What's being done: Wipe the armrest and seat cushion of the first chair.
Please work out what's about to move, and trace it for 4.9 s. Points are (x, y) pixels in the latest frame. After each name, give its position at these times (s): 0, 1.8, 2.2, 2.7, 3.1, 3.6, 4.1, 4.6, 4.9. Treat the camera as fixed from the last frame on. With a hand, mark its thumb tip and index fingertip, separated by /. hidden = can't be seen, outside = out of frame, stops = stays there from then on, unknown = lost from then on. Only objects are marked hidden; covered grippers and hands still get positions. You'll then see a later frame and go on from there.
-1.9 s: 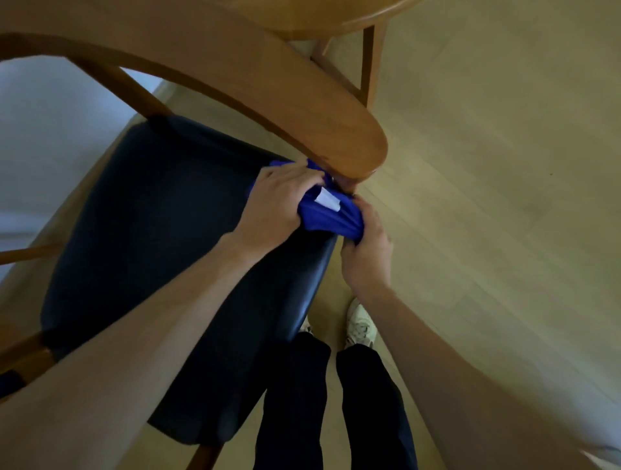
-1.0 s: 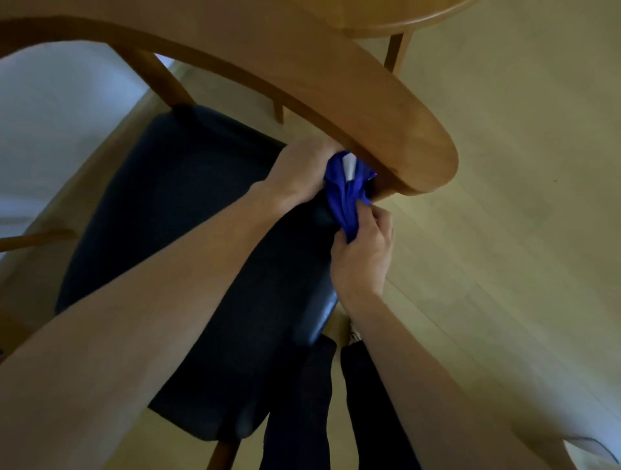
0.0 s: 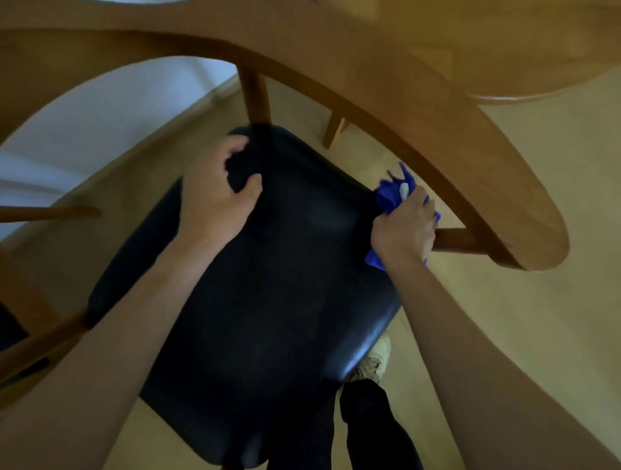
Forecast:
blue cleaning cloth: (400, 213) (210, 150) (203, 163) (165, 170) (123, 253) (128, 331) (163, 380) (116, 357) (240, 439)
left hand: (259, 172)/(245, 134) (168, 143)/(156, 104) (91, 264)/(54, 227) (70, 325)/(30, 292) (72, 386)/outside (45, 429)/outside outside outside outside
right hand: (391, 219)/(416, 195) (255, 174)/(222, 142) (201, 185)/(184, 145) (190, 185)/(147, 150) (135, 279)/(95, 245) (176, 320)/(114, 329) (202, 384)/(148, 406) (139, 367)/(92, 376) (267, 448)/outside

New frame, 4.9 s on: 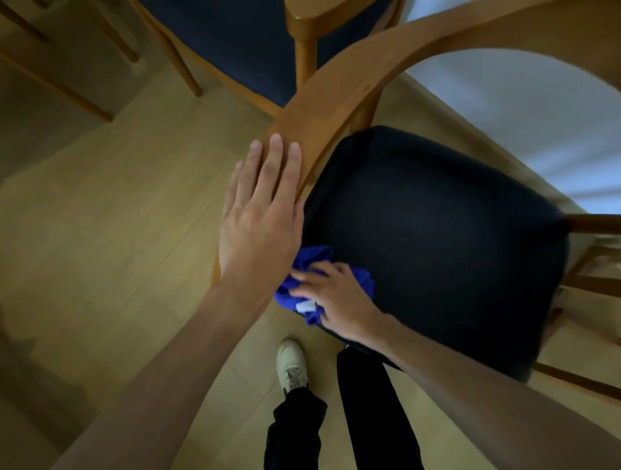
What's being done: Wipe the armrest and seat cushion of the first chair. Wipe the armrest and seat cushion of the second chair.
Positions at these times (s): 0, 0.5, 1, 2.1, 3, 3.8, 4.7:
blue cleaning cloth: (320, 284) (379, 214) (228, 284) (359, 206) (370, 204) (429, 117) (450, 119)
wooden armchair with black seat: (432, 252) (432, 252) (432, 252) (432, 252) (468, 240) (481, 194) (513, 162)
left hand: (295, 194)/(286, 148) (275, 280)/(210, 218) (208, 341)/(153, 252) (367, 252)/(338, 148) (355, 245)/(375, 158) (410, 146)/(445, 61) (427, 137)/(450, 62)
right hand: (319, 309)/(291, 290) (386, 246)/(382, 195) (263, 333)/(185, 296) (532, 325)/(560, 260) outside outside (538, 217)/(593, 140)

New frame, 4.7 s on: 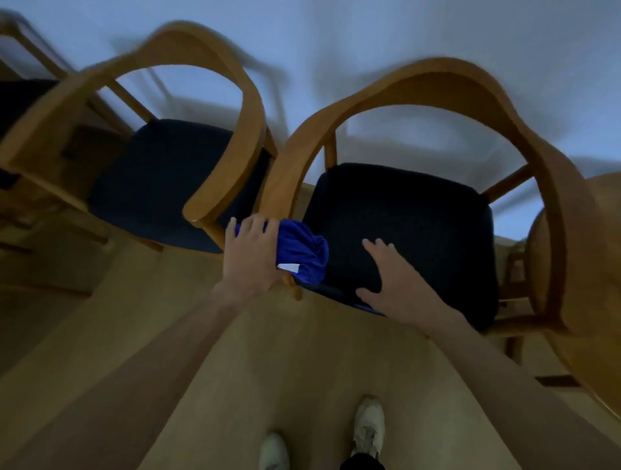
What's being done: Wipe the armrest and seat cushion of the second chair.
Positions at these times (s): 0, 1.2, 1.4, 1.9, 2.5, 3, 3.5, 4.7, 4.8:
blue cleaning cloth: (289, 250) (27, 189) (14, 164) outside outside (9, 134) (42, 131) outside outside
left hand: (281, 263)/(274, 224) (24, 216)/(12, 181) (4, 202)/(12, 159) outside outside outside (47, 152)/(23, 141) outside outside
right hand: (356, 289)/(365, 237) (28, 159)/(33, 164) outside outside outside outside (51, 142)/(21, 126) outside outside

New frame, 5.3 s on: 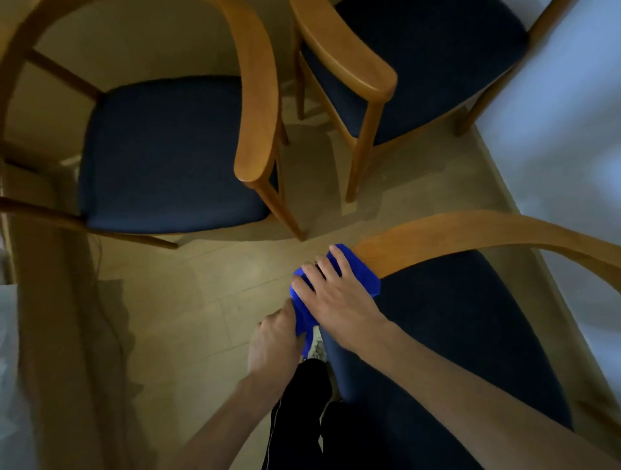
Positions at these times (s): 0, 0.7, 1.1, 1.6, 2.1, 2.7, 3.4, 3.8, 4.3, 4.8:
blue cleaning cloth: (328, 291) (417, 240) (342, 276) (347, 271) (489, 233) (582, 262) (435, 234) (481, 236) outside outside
left hand: (295, 326)/(291, 314) (415, 267)/(391, 228) (343, 305)/(307, 283) (366, 292)/(332, 251) (479, 252)/(479, 210) (571, 257)/(581, 235) (431, 259)/(418, 208) (465, 248)/(470, 210) outside outside
right hand: (318, 301)/(301, 281) (418, 268)/(414, 220) (348, 286)/(326, 251) (363, 284)/(344, 241) (503, 244)/(515, 209) (606, 274)/outside (447, 254)/(440, 204) (495, 246)/(499, 210) outside outside

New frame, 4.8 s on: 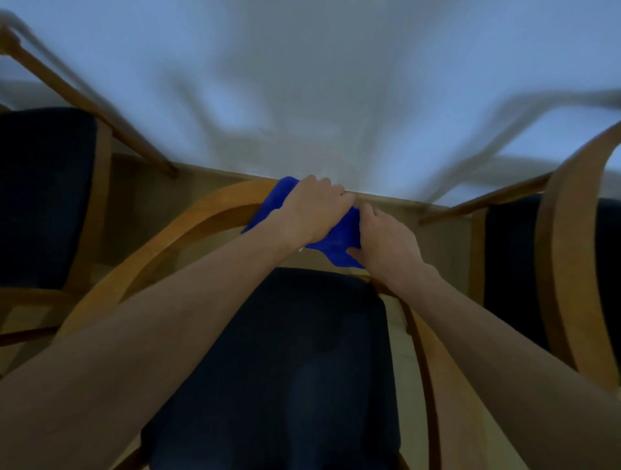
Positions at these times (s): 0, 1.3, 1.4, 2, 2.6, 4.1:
blue cleaning cloth: (325, 225) outside outside (442, 369) (448, 400) outside
left hand: (330, 212)/(338, 204) outside outside (390, 283)/(420, 251) (398, 281)/(413, 259) outside/(487, 431)
right hand: (351, 245)/(358, 220) outside outside (412, 343)/(458, 308) (421, 372)/(469, 342) outside

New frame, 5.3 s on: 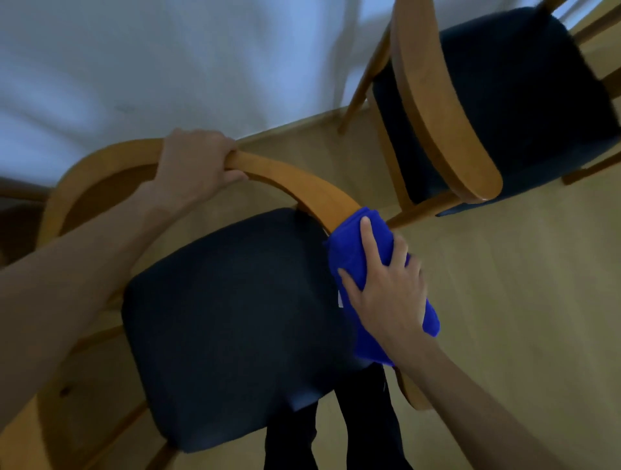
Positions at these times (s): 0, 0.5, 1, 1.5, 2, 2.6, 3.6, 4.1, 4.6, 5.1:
blue cleaning cloth: (376, 283) (288, 198) (308, 207) (279, 197) (161, 169) (275, 185) (407, 332) (393, 324) (347, 238) (276, 195)
left hand: (251, 170)/(228, 157) (240, 168)/(234, 153) (242, 169)/(233, 159) (159, 206)/(106, 140) (144, 200)/(93, 140) (179, 199)/(145, 130) (363, 264)/(398, 235) (253, 198)/(255, 141) (236, 167)/(223, 150) (174, 177)/(130, 118)
right hand: (343, 266)/(373, 220) (260, 186)/(262, 147) (273, 191)/(285, 157) (247, 185)/(258, 153) (119, 192)/(102, 138) (265, 189)/(269, 147) (374, 327)/(418, 287) (375, 343)/(414, 298) (323, 235)/(345, 187) (264, 189)/(257, 139)

